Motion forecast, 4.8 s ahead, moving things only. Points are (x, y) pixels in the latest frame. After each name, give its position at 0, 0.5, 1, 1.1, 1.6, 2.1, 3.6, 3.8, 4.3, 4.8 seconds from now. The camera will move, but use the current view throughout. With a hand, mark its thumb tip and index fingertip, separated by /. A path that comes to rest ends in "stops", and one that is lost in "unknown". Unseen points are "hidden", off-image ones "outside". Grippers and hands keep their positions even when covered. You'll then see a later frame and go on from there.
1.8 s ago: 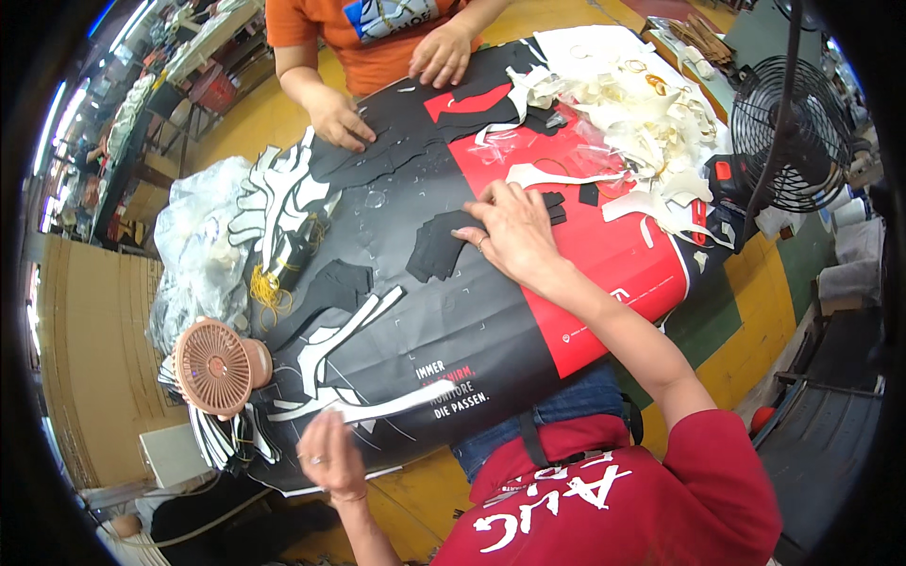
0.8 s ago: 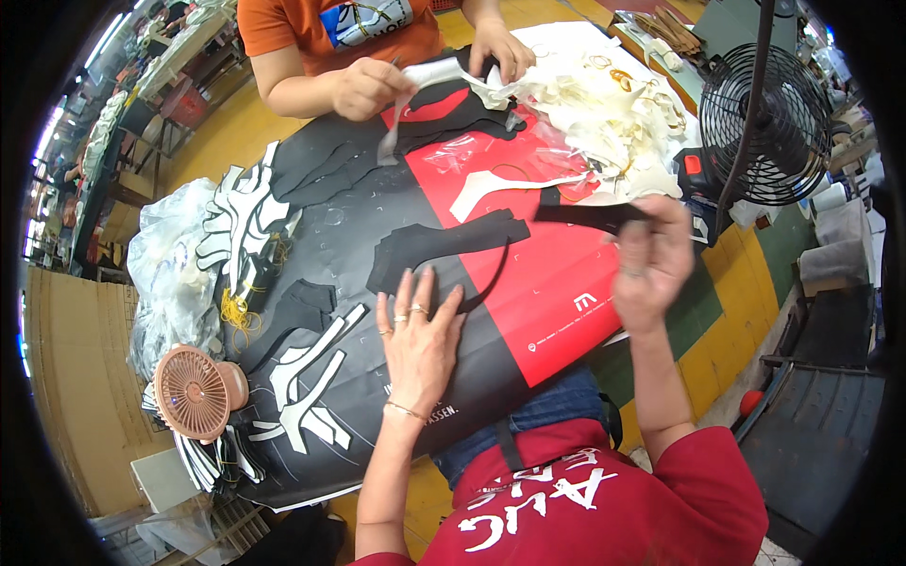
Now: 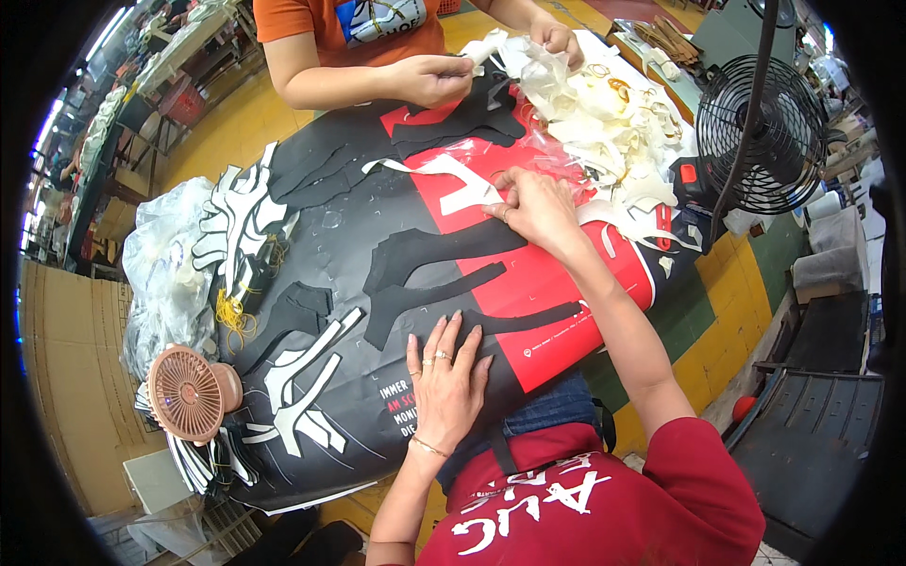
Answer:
white curved cutout: (478, 191) (488, 251) (531, 261) (527, 181) (523, 153) stops
white curved cutout: (606, 212) (606, 212) (606, 212) (609, 210) (620, 202) (513, 369) (460, 333) (460, 332) (465, 328) (476, 316)
left hand: (484, 361)/(477, 328) (474, 358)/(465, 328) (485, 339)/(451, 297) (490, 345)/(462, 304) (510, 358)/(504, 326) (450, 411)/(441, 390) (461, 400)/(450, 363) (460, 398)/(448, 361) (459, 399)/(445, 364) (506, 377)/(475, 319)
right hand: (487, 210)/(503, 190) (528, 250)/(526, 243) (550, 261)/(542, 247) (547, 197)/(542, 177) (621, 212)/(621, 200) (520, 352)/(518, 349) (461, 319)/(469, 315) (462, 320)/(469, 313) (478, 320)/(476, 295) (495, 312)/(498, 284)

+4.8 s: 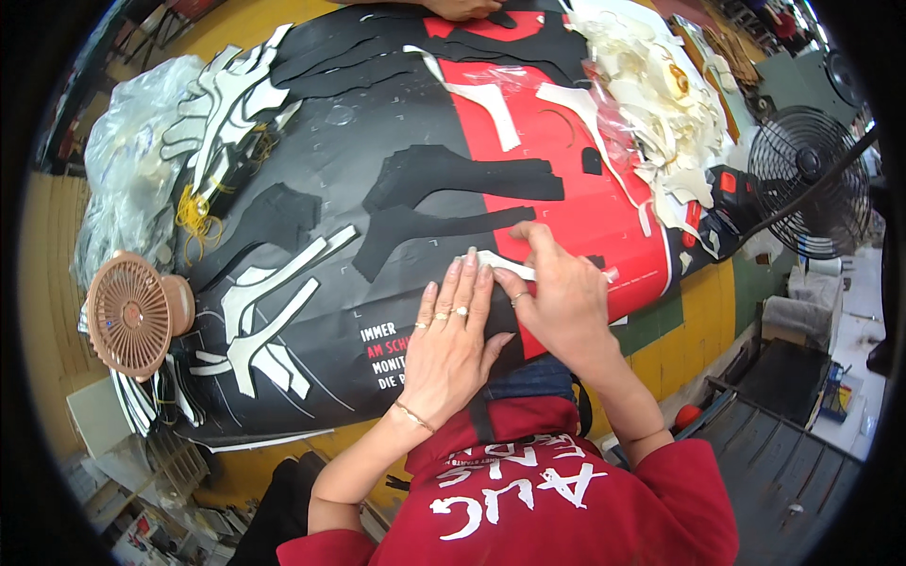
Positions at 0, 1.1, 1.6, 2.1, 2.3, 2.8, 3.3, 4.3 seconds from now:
black curved fabric piece: (507, 259) (507, 259) (507, 259) (507, 259) (507, 259) (465, 287) (376, 296) (246, 306)
white curved cutout: (488, 262) (469, 270) (469, 273) (469, 273) (469, 273) (483, 296) (386, 311) (251, 316)
left hand: (503, 336)/(486, 265) (514, 337)/(510, 271) (551, 344)/(538, 271) unknown
right hand: (511, 262)/(523, 232) (556, 261)/(589, 237) (594, 260)/(623, 231) (590, 261)/(615, 243) (598, 260)/(628, 237) (636, 245)/(646, 235) (642, 219)/(656, 206) (659, 205)/(659, 194)

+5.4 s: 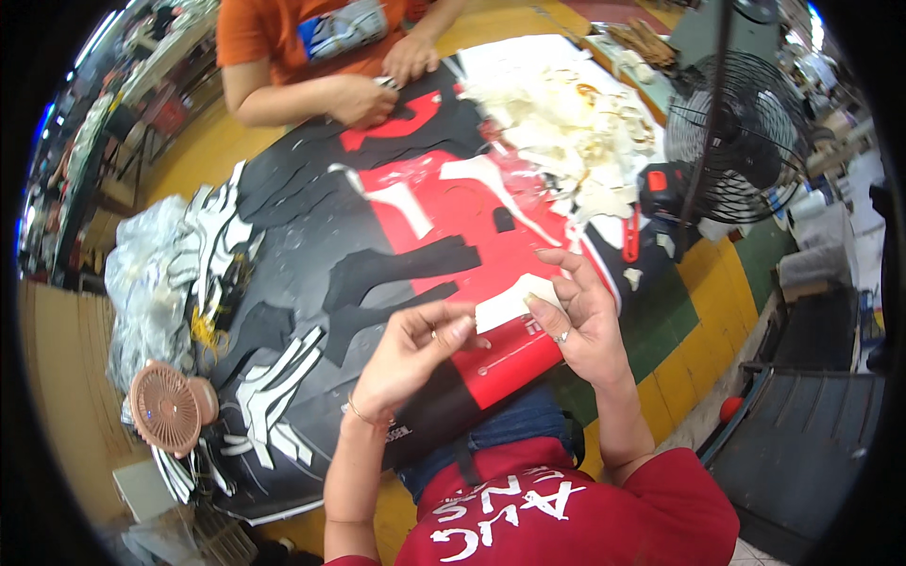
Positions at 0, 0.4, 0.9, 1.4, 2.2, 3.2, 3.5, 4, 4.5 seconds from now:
white curved cutout: (527, 293) (444, 306) (452, 306) (451, 306) (445, 306) (235, 258) (316, 240) (303, 250) (303, 250)
white curved cutout: (527, 294) (446, 306) (455, 307) (455, 307) (449, 307) (163, 435) (172, 435) (340, 326) (367, 330)
cream backing paper: hidden hidden hidden hidden hidden hidden hidden (358, 321) (383, 325)
left hand: (466, 324)/(479, 314) (421, 362)/(426, 348) (436, 365)/(441, 349) (439, 364)/(441, 350) (437, 362)/(437, 350) (179, 490)/(176, 473) (186, 490)/(182, 473) (365, 373)/(361, 357) (390, 371)/(385, 358)
right hand: (531, 304)/(537, 254) (444, 356)/(446, 341) (453, 360)/(455, 349) (455, 358)/(457, 347) (451, 354)/(453, 347) (296, 260)/(302, 258) (348, 239)/(371, 241) (377, 373)/(375, 357) (396, 368)/(396, 360)

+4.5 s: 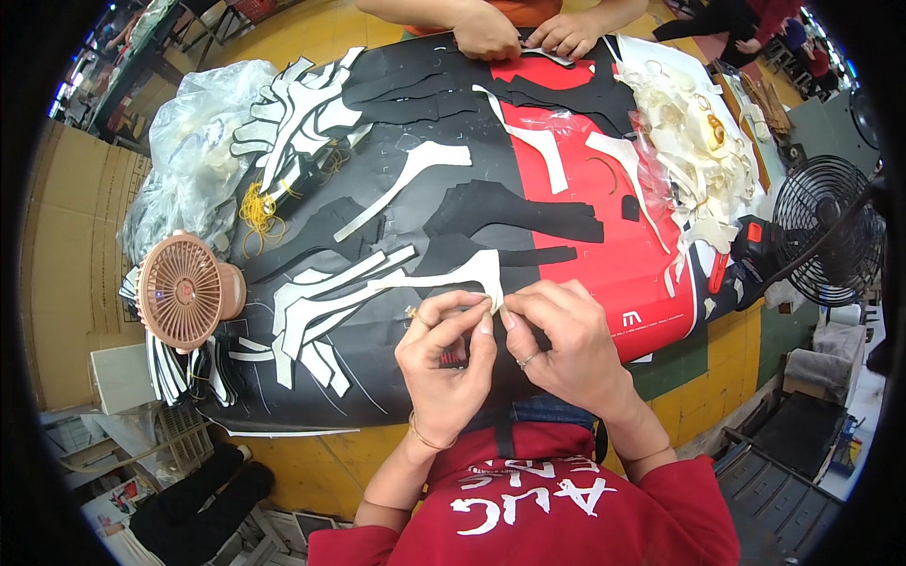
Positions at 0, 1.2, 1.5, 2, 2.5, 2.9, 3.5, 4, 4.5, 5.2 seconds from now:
white curved cutout: (483, 267) (441, 318) (429, 337) (365, 369) (369, 341) (369, 338) (504, 403) (540, 302) (532, 303) (531, 302)
cream backing paper: (483, 267) (516, 150) stops
black curved fabric piece: (337, 222) (337, 222) (337, 222) (327, 226) (322, 233) (301, 245) (523, 313) (528, 291) stops
left hand: (490, 319)/(492, 303) (457, 349)/(442, 340) (451, 379)/(433, 356) (367, 369)/(368, 362) (372, 338)/(369, 336) (369, 340)/(366, 339) (497, 409)/(501, 389) (508, 329)/(508, 307) (500, 329)/(511, 316) (502, 339)/(516, 314)
right hand: (504, 319)/(508, 309) (449, 315)/(447, 279) (443, 337)/(426, 295) (330, 230)/(343, 199) (328, 223)/(340, 215) (297, 229)/(295, 219) (562, 284)/(569, 258) (562, 307)/(575, 281) (552, 309)/(570, 286) (551, 309)/(570, 282)

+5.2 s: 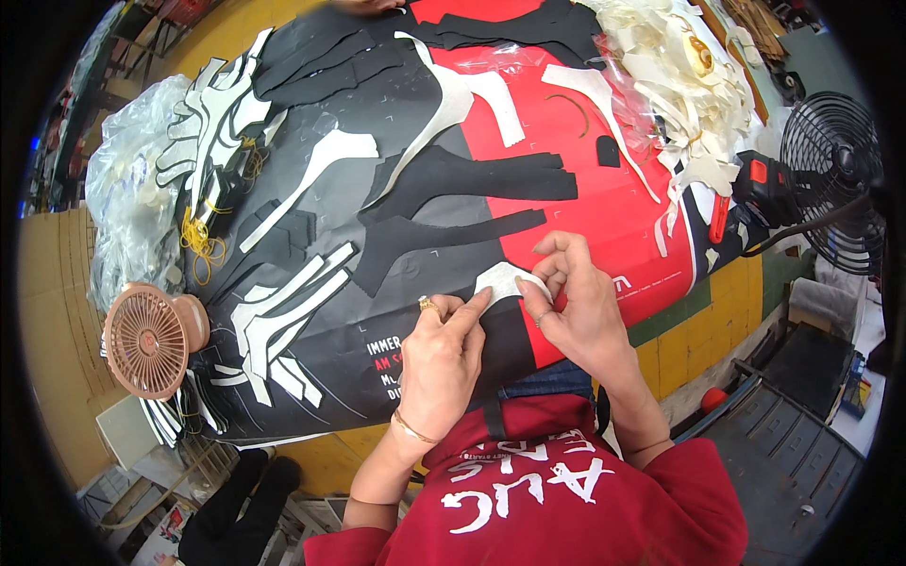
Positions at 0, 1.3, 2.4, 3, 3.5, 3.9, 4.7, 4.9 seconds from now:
white curved cutout: (500, 277) (508, 280) (507, 279) (495, 296) (509, 279) (507, 283) (510, 338) (509, 282)
left hand: (473, 323)/(484, 294) (505, 313)/(496, 278) (516, 315)/(510, 277) (504, 302)/(476, 246) (502, 286)/(503, 263) (488, 291)/(487, 261) (482, 358)/(475, 331) (489, 313)/(487, 294)
right hand: (525, 282)/(543, 249) (549, 287)/(569, 254) (555, 292)/(578, 275) (519, 307)/(551, 274) (538, 298)/(569, 275) (523, 317)/(545, 290) (534, 345)/(550, 289) (532, 284)/(550, 246)

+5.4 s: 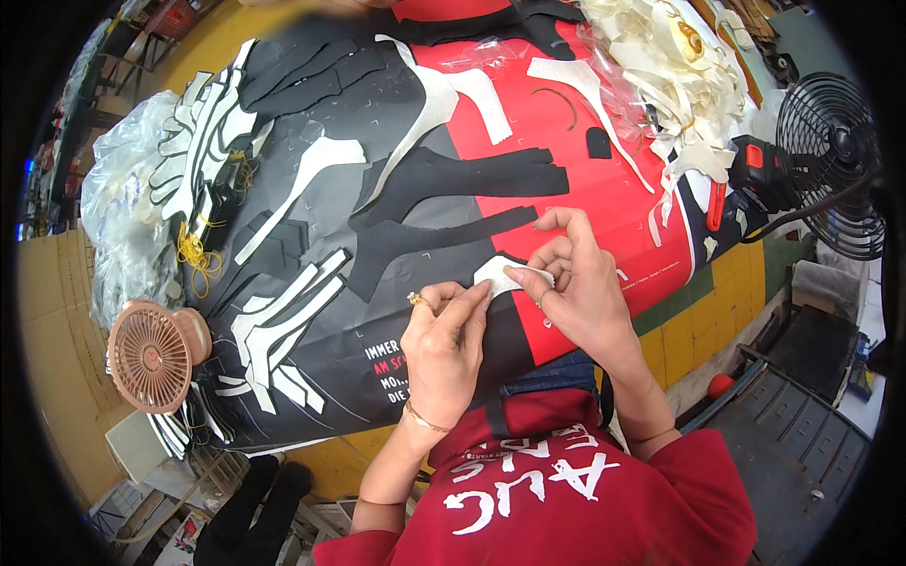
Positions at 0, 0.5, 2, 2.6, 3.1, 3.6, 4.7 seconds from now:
white curved cutout: (498, 272) (499, 270) (490, 275) (488, 276) (487, 279) (488, 277) (519, 278)
left hand: (483, 302)/(482, 284) (485, 301)/(487, 281) (456, 333)/(446, 301) (451, 332)/(444, 306) (457, 307)/(447, 270) (436, 321)/(427, 292) (496, 329)/(484, 305)
right hand: (517, 268)/(542, 226) (515, 267)/(542, 225) (493, 338)/(487, 275) (487, 343)/(479, 281) (487, 364)/(470, 318) (498, 379)/(479, 315) (510, 294)/(505, 279)

